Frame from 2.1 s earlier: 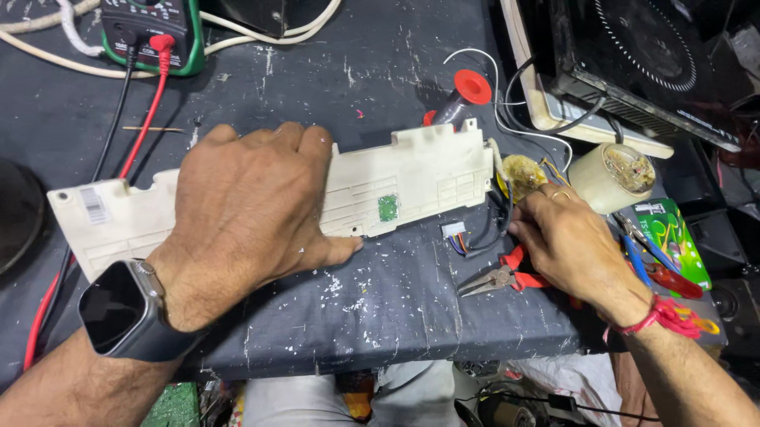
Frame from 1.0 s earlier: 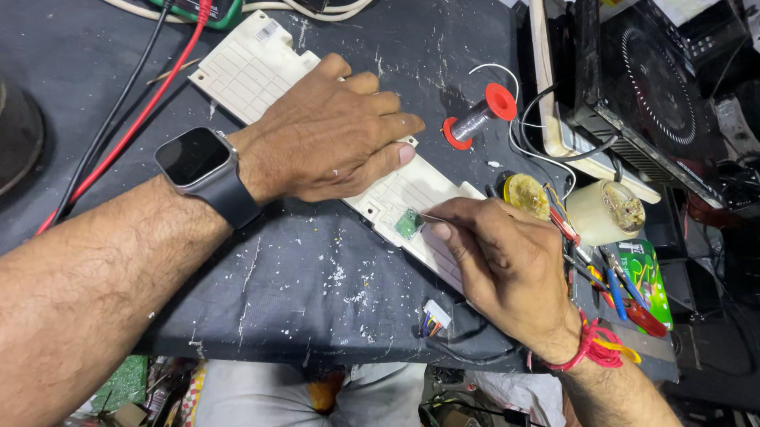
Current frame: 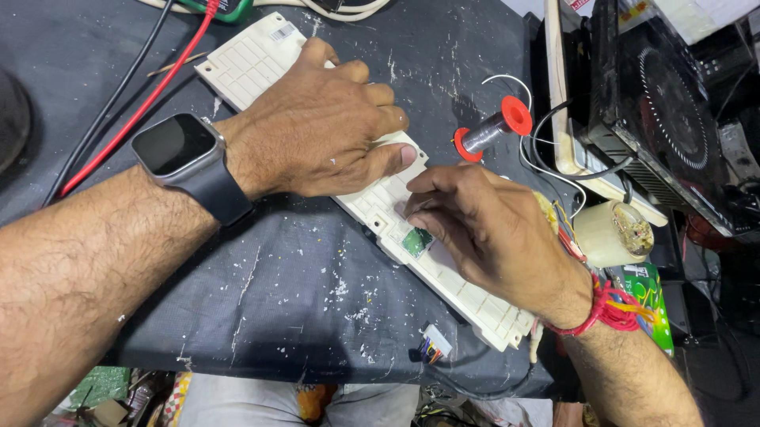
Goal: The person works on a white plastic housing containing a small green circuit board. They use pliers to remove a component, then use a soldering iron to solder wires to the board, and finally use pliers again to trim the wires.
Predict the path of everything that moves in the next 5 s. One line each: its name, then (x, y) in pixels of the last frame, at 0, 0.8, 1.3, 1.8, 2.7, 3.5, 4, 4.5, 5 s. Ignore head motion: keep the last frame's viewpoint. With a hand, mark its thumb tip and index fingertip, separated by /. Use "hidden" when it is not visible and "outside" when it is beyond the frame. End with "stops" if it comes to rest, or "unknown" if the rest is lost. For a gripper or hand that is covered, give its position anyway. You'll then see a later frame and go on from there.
white plastic housing with green circuit board: (360, 178) (358, 181) (352, 181) (370, 191) (369, 178) (364, 176) stops
left hand: (407, 158)/(385, 132) (402, 134)/(365, 143) (399, 134)/(370, 140) (404, 141)/(378, 145) (407, 137)/(375, 147) (408, 137)/(378, 144) (405, 136)/(372, 145) (401, 134)/(376, 138) (404, 130)/(385, 129)
right hand: (417, 218)/(424, 192) (406, 216)/(413, 212) (404, 217)/(410, 213) (426, 232)/(432, 228) (462, 234)/(458, 219) (445, 261)/(444, 242) (446, 248)/(444, 237) (429, 237)/(426, 240) (436, 236)/(427, 228)

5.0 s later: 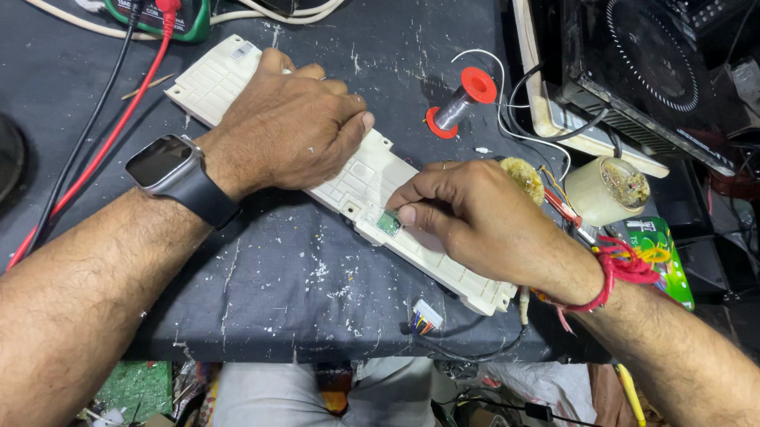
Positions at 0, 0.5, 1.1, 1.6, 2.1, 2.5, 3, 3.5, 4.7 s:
white plastic housing with green circuit board: (338, 170) (344, 167) (340, 169) (350, 173) (352, 169) (352, 168) (355, 169) (353, 169) (347, 167)
small thin metal tool: hidden (410, 214) (404, 214) (399, 214) (410, 207) (405, 215) (417, 228) (428, 241) hidden
left hand: (364, 124)/(352, 126) (367, 125)/(349, 131) (368, 122)/(353, 127) (375, 122)/(355, 129) (375, 123)/(357, 127) (375, 123)/(356, 129) (380, 122)/(363, 125) (384, 121)/(366, 116) (383, 125)/(349, 119)
right hand: (404, 219)/(397, 212) (415, 229)/(419, 213) (412, 212)/(416, 217) (408, 211)/(414, 230) (428, 213)/(431, 215) (418, 227)/(422, 221) (420, 209)/(421, 220) (468, 266)/(443, 226) (420, 248)/(414, 231)

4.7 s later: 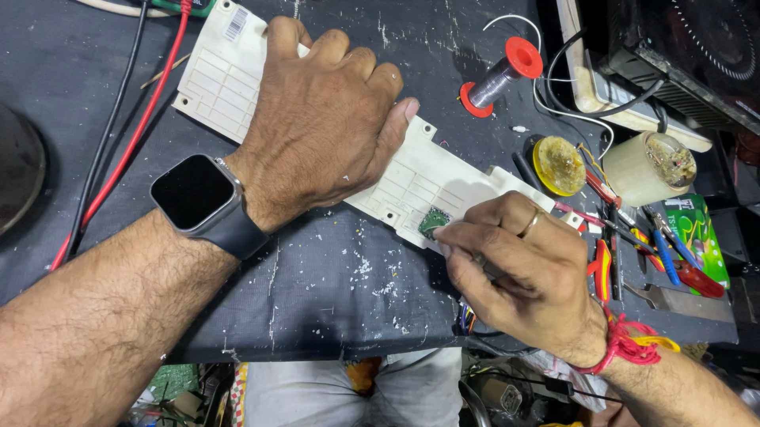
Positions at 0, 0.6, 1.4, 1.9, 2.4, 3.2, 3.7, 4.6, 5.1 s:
white plastic housing with green circuit board: (368, 157) (353, 163) (370, 173) (369, 176) (376, 177) (367, 177) (370, 180) (346, 179) (355, 179)
left hand: (409, 109)/(369, 103) (403, 121)/(364, 117) (415, 108)/(370, 131) (413, 108)/(362, 135) (416, 109)/(370, 126) (412, 109)/(353, 131) stops
right hand: (450, 248)/(445, 231) (417, 252)/(408, 234) (411, 225)/(407, 214) (411, 237)/(417, 234) (419, 233)/(422, 230) (427, 233)/(419, 234) (426, 232)/(410, 232) (430, 231)/(411, 233) (440, 236)/(425, 237)

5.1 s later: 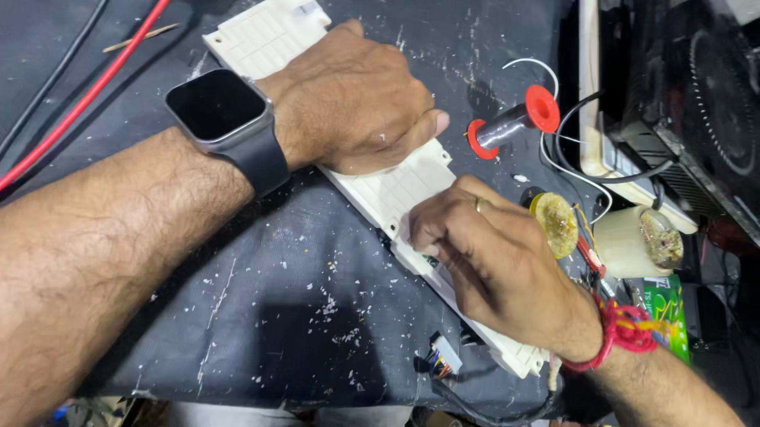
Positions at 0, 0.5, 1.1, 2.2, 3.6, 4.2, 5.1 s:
white plastic housing with green circuit board: (378, 180) (396, 182) (376, 179) (392, 184) (389, 181) (384, 180) (382, 177)

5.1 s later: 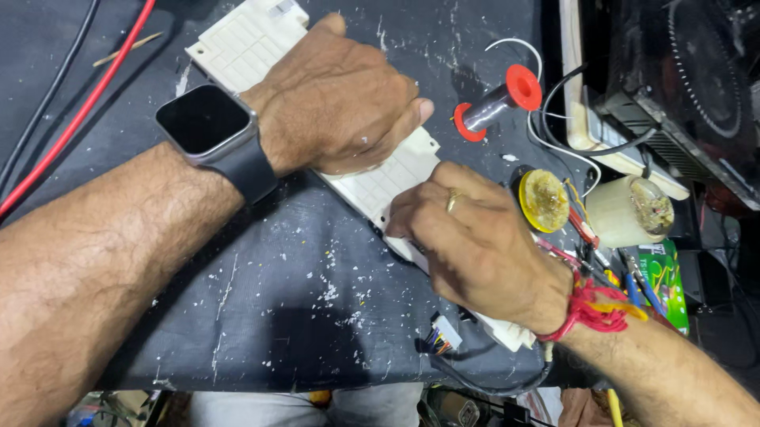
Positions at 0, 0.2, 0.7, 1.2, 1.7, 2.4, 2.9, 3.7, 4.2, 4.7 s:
white plastic housing with green circuit board: (362, 168) (367, 172) (361, 171) (360, 167) (375, 173) (378, 170) (378, 169) (433, 152) (410, 153) (381, 156)
small thin metal tool: hidden hidden hidden hidden (486, 197) (460, 210) (546, 192) (629, 250) (585, 258) hidden
left hand: (418, 115)/(364, 131) (417, 114)/(365, 130) (425, 112)/(367, 130) (431, 111)/(373, 128) (423, 115)/(368, 126) (434, 119)/(386, 118) (426, 118)/(374, 121) (442, 125)/(414, 80) (414, 148)/(387, 80) (419, 127)/(357, 120)
right hand: (441, 241)/(420, 240) (433, 239)/(417, 238) (437, 237)/(418, 234) (440, 241)/(422, 237) (481, 200)/(500, 188) (466, 221)/(478, 206) (545, 198)/(570, 161) (627, 266)/(628, 262) (589, 269)/(597, 272) (576, 258)/(576, 253)

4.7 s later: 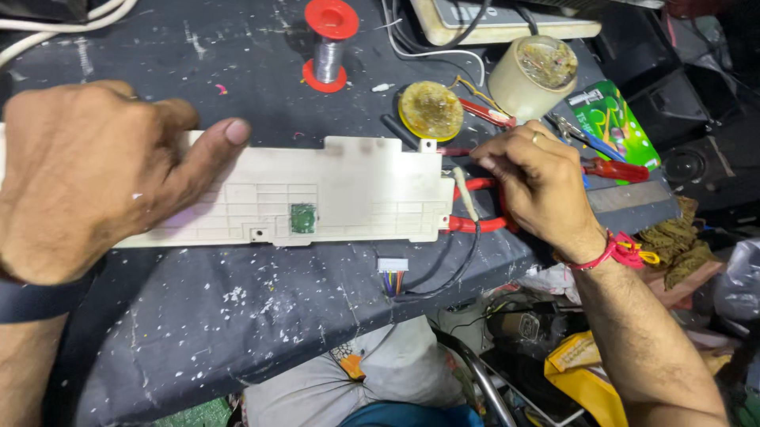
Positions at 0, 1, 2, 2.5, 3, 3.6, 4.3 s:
white plastic housing with green circuit board: (214, 192) (195, 205) (207, 201) (205, 197) (202, 199) (189, 199) (182, 207)
red-handled needle-nose pliers: (465, 204) (434, 213) (497, 210) (422, 219) (386, 240) (361, 231) (356, 240)
left hand: (224, 145)/(169, 171) (204, 149)/(156, 157) (228, 143)/(171, 148) (238, 147)/(170, 171) (240, 143)/(166, 179) (227, 139)/(161, 173) (201, 121)/(147, 197)
right hand: (488, 164)/(484, 160) (442, 244)/(452, 188) (490, 253)/(470, 236) (468, 276)/(453, 215) (418, 268)/(428, 244) (395, 254)/(384, 221) (397, 262)/(400, 235)

